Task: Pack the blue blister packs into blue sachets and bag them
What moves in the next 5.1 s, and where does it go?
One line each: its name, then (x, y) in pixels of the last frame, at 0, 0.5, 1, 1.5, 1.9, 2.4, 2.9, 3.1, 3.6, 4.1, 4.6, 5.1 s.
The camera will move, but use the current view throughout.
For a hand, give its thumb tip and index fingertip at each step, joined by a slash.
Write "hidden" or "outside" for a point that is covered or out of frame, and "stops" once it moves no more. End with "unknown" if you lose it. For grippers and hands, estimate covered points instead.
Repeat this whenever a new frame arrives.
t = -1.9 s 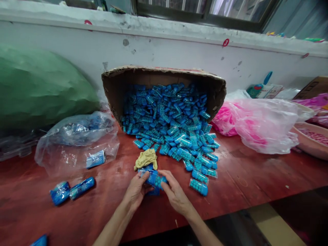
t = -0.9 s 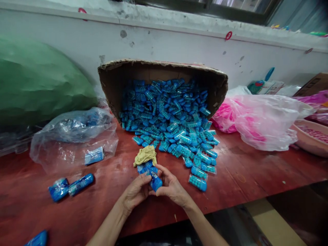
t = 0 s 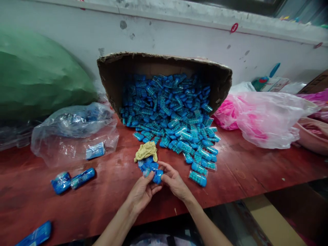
left hand: (155, 172)/(156, 171) (154, 169)/(150, 166) (149, 166)/(148, 165) (153, 174)/(156, 170) (155, 173)/(158, 172) (153, 171)/(157, 173) (151, 169)/(149, 166) (150, 167)/(150, 165) (152, 173)/(155, 172) (155, 174)/(155, 175) (158, 177)/(159, 178) (152, 172)/(151, 172)
right hand: (160, 177)/(158, 163) (159, 174)/(160, 165) (157, 177)/(158, 168) (159, 184)/(157, 167) (159, 181)/(159, 165) (159, 176)/(159, 165) (156, 180)/(157, 167) (157, 180)/(157, 169) (158, 184)/(157, 169) (159, 185)/(159, 169) (159, 182)/(158, 171) (160, 180)/(159, 175)

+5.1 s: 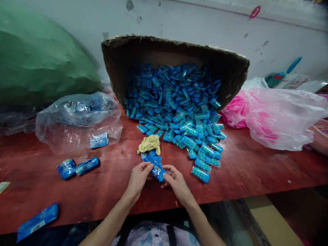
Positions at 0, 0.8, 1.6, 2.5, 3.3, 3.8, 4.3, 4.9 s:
left hand: (155, 165)/(154, 165) (154, 166)/(153, 169) (153, 166)/(155, 168) (153, 171)/(156, 172) (154, 170)/(156, 170) (149, 161)/(150, 168) (150, 167)/(154, 161) (155, 168)/(155, 170)
right hand: (163, 174)/(162, 168) (159, 179)/(157, 167) (161, 178)/(159, 170) (162, 176)/(159, 166) (160, 176)/(159, 169) (157, 175)/(158, 168) (160, 172)/(160, 171) (158, 177)/(160, 171)

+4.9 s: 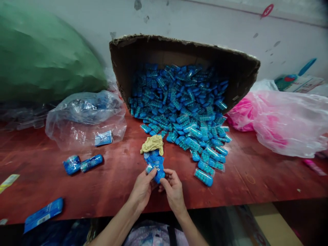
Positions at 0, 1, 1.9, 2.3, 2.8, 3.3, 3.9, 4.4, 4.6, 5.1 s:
left hand: (157, 168)/(158, 170) (158, 169)/(161, 174) (150, 165)/(150, 170) (150, 164)/(148, 172) (156, 170)/(159, 173) (157, 170)/(160, 175) (155, 170)/(157, 170) (155, 172)/(158, 179) (156, 173)/(158, 177) (158, 173)/(161, 180)

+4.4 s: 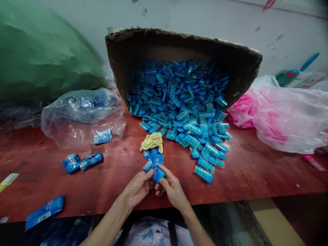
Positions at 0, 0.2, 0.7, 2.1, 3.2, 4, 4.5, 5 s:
left hand: (155, 170)/(158, 177) (156, 170)/(157, 175) (158, 170)/(161, 178) (154, 169)/(156, 169) (154, 173)/(158, 177) (149, 169)/(157, 171) (148, 166)/(155, 171) (153, 175)/(156, 172)
right hand: (160, 179)/(158, 165) (160, 178)/(158, 165) (161, 176)/(158, 167) (155, 183)/(155, 171) (157, 179)/(157, 175) (162, 174)/(160, 177) (160, 178)/(159, 169) (158, 184)/(156, 174)

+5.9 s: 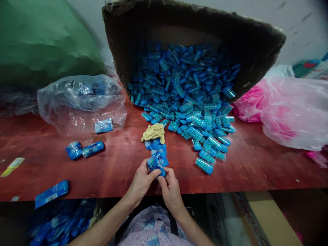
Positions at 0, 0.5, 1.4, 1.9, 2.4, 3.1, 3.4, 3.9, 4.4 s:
blue blister pack in blue sachet: (156, 166) (158, 166) (157, 168) (158, 170) (155, 170) (156, 173) (156, 172) (156, 174) (156, 176)
left hand: (161, 169)/(158, 163) (156, 161)/(154, 157) (158, 164)/(163, 162) (154, 162)/(153, 158) unknown
right hand: (161, 175)/(160, 171) (164, 168)/(163, 174) (159, 175)/(160, 166) (163, 172)/(164, 168) (161, 174)/(161, 169) (162, 180)/(160, 172) (163, 178)/(162, 171) (165, 177)/(163, 170) (163, 182)/(161, 172)

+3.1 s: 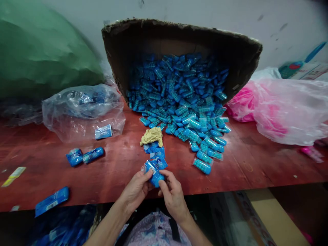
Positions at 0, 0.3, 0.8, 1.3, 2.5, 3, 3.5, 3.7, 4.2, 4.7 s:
blue blister pack in blue sachet: (154, 174) (154, 174) (155, 175) (154, 177) (154, 172) (157, 170) (157, 165) (159, 160) (168, 154) (163, 157)
left hand: (154, 169)/(157, 169) (155, 170)/(158, 172) (155, 173)/(160, 176) (156, 176)/(162, 182) (156, 169)/(162, 175) (152, 161)/(156, 158) (155, 158)/(159, 158) (155, 152)/(157, 154) (148, 129)/(147, 127) (160, 148)/(157, 147)
right hand: (161, 181)/(158, 173) (162, 179)/(160, 173) (163, 178)/(161, 172) (161, 183)/(159, 173) (161, 183)/(159, 167) (160, 180)/(159, 167) (159, 168)/(160, 161) (161, 162)/(162, 157) (173, 156)/(173, 152) (166, 158)/(167, 153)

